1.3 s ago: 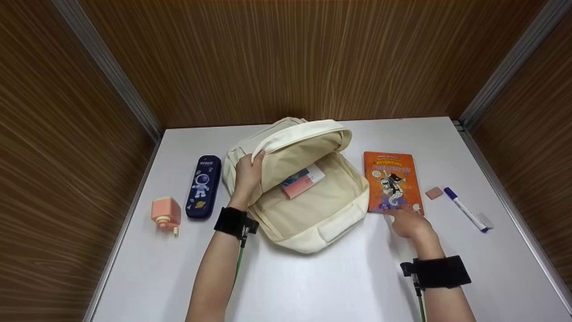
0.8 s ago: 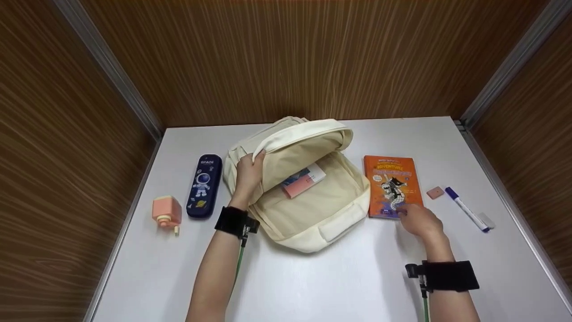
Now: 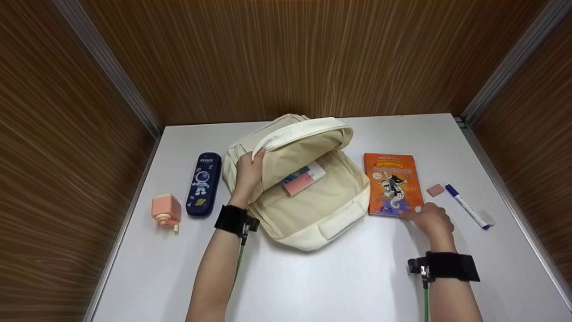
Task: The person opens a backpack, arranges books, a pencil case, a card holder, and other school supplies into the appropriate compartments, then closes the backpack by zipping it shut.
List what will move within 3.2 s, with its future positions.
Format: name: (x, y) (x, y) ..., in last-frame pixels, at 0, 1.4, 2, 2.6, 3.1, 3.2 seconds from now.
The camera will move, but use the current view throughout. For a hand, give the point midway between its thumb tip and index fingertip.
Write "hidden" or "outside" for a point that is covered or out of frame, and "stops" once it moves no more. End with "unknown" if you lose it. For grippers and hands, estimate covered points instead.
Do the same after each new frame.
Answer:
orange book: (393, 184) (396, 176) (401, 172) (407, 172) (386, 181) (381, 182)
right hand: (416, 214) (422, 191) (433, 179) (442, 176) (427, 180) (421, 181)

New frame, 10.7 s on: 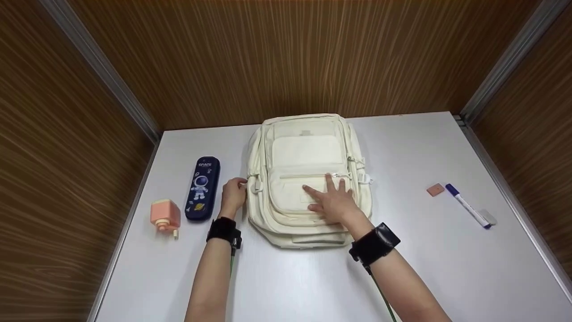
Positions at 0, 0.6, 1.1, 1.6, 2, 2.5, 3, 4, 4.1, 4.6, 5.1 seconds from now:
left hand: (251, 180) (253, 182) (253, 191) (253, 207) (255, 219) (261, 225) (272, 230) (262, 210) (258, 203) stops
right hand: (310, 194) (309, 190) (309, 185) (308, 185) (308, 186) (309, 185) (309, 186) (270, 235) (271, 235) (276, 231) (296, 232)

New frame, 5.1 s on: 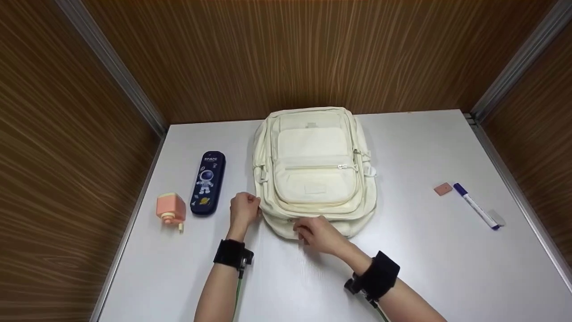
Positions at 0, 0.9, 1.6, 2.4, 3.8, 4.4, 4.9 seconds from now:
left hand: (264, 198) (263, 196) (326, 211) (321, 212) (326, 220) (325, 225) (324, 225)
right hand: (301, 228) (343, 230) (337, 225) (372, 217) (387, 206) (384, 188) (382, 171)

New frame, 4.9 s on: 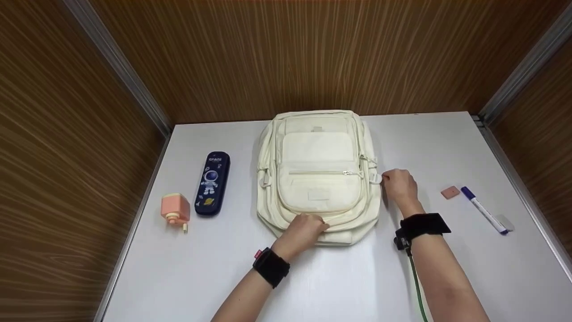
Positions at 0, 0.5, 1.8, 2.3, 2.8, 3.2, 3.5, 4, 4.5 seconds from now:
left hand: (328, 229) (331, 227) (327, 211) stops
right hand: (388, 175) (384, 169) (369, 155) (370, 155) (369, 160) (370, 170) (372, 177) (375, 194) (375, 199)

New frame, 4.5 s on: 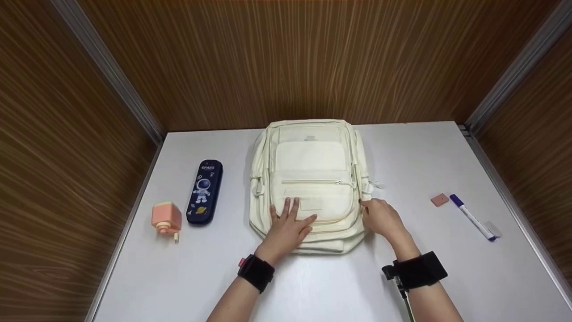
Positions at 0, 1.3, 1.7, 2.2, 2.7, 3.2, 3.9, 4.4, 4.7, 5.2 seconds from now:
right hand: (368, 207) (353, 232) (336, 236) (335, 243) (338, 230) (341, 226) (346, 223) (320, 227) stops

